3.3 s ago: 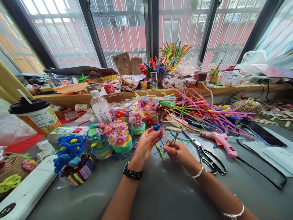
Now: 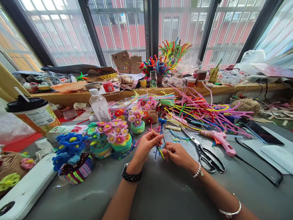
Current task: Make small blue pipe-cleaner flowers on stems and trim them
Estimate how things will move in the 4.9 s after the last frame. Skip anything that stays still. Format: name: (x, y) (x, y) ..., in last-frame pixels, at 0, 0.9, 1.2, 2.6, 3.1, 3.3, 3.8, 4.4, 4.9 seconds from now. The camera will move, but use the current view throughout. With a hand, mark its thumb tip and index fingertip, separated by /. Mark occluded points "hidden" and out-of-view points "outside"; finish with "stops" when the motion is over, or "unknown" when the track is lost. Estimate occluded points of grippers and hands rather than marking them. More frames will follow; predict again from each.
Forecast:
left hand: (163, 136)/(160, 139) (165, 137)/(162, 141) (166, 139)/(163, 143) (166, 139)/(160, 127) (163, 136)/(159, 126) (163, 137)/(159, 126) (164, 138)/(161, 128) (166, 140)/(165, 128) (163, 137)/(161, 124)
right hand: (161, 149)/(168, 161) (161, 146)/(169, 158) (162, 148)/(167, 159) (163, 150)/(164, 163) (162, 149)/(169, 163) (165, 153)/(165, 166) (161, 153)/(169, 164) (166, 154)/(168, 164) (161, 152)/(171, 164)

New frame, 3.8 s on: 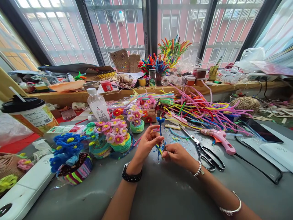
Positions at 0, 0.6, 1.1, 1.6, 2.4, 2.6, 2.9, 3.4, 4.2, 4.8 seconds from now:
left hand: (164, 137)/(160, 127) (165, 139)/(165, 127) (163, 137)/(160, 123) (165, 138)/(165, 127) (166, 139)/(162, 137) (167, 140)/(163, 141) stops
right hand: (160, 152)/(169, 163) (165, 153)/(167, 163) (161, 151)/(171, 163) (167, 154)/(168, 165) (161, 149)/(170, 159) (164, 147)/(168, 159) (162, 145)/(170, 159) (160, 149)/(171, 159) (162, 145)/(170, 159) (164, 148)/(166, 159)

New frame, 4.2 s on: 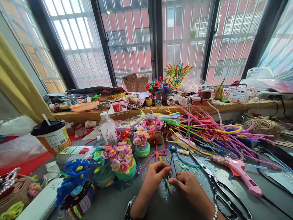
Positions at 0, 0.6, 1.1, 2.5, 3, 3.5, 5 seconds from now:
left hand: (172, 168)/(170, 172) (171, 165)/(171, 172) (172, 167)/(170, 172) (173, 173)/(169, 175) stops
right hand: (169, 176)/(179, 195) (172, 182)/(175, 195) (168, 181)/(179, 193) (171, 179)/(179, 197) (173, 187)/(176, 202) (168, 188)/(182, 199) (174, 180)/(173, 194)

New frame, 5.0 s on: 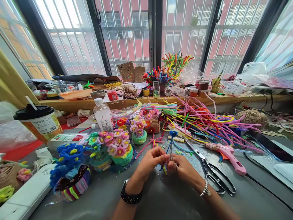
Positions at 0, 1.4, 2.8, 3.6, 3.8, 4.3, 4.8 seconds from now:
left hand: (170, 156)/(164, 159) (172, 156)/(165, 160) (171, 155)/(168, 161) (171, 156)/(169, 163) (170, 156)/(168, 162) (170, 156)/(168, 161) (170, 155)/(166, 160)
right hand: (170, 162)/(169, 175) (168, 158)/(174, 177) (170, 164)/(165, 172) (170, 164)/(165, 170) (171, 163)/(168, 173) (171, 167)/(167, 176) (172, 164)/(169, 178)

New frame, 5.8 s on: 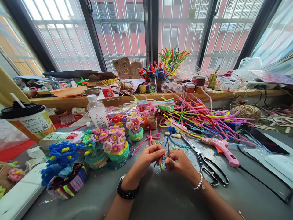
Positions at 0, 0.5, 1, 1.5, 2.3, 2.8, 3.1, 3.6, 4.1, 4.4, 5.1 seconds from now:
blue pipe-cleaner flower with stem: (166, 144) (167, 144) (166, 145) (165, 146) (158, 139) (154, 145) (157, 147) (157, 148) (157, 148) (155, 146) (157, 148)
small metal scissors: (169, 153) (171, 151) (170, 152) (168, 153) (173, 151) (165, 160) (162, 164) stops
left hand: (165, 151)/(163, 157) (166, 151)/(164, 158) (167, 152)/(164, 156) (168, 153)/(165, 154) (161, 144)/(160, 145) (154, 141)/(153, 142) (157, 143)/(156, 146) (157, 143)/(157, 144) (157, 142)/(156, 143) (154, 141)/(155, 141) (158, 143)/(157, 145)
right hand: (165, 158)/(167, 173) (167, 156)/(169, 172) (164, 156)/(169, 172) (161, 158)/(168, 172) (161, 157)/(166, 161) (161, 165)/(163, 178) (164, 176)/(162, 186) (157, 180)/(165, 184) (160, 174)/(164, 185) (155, 170)/(167, 186) (152, 176)/(167, 180)

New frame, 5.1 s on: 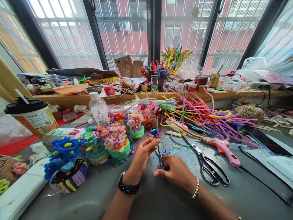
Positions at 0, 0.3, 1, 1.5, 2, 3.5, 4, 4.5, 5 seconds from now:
blue pipe-cleaner flower with stem: (158, 147) (157, 146) (156, 146) (156, 144) (162, 150) (156, 142) (154, 143) (155, 147) (155, 145)
small metal scissors: (162, 164) (162, 163) (161, 163) (162, 157) (165, 161) (165, 151) (162, 159) (160, 163) (159, 165)
left hand: (158, 142)/(157, 144) (158, 141)/(156, 144) (157, 140)/(156, 143) (157, 140)/(155, 143) (165, 148)/(163, 152) (154, 138)/(156, 136) (152, 138)/(152, 138) (154, 140)/(156, 140) (155, 140)/(155, 140)
right hand: (153, 174)/(167, 178) (152, 171)/(168, 178) (151, 171)/(166, 178) (156, 163)/(166, 181) (158, 163)/(163, 185) (159, 158)/(167, 165) (163, 168)/(161, 175) (152, 177)/(161, 176) (155, 177)/(162, 177)

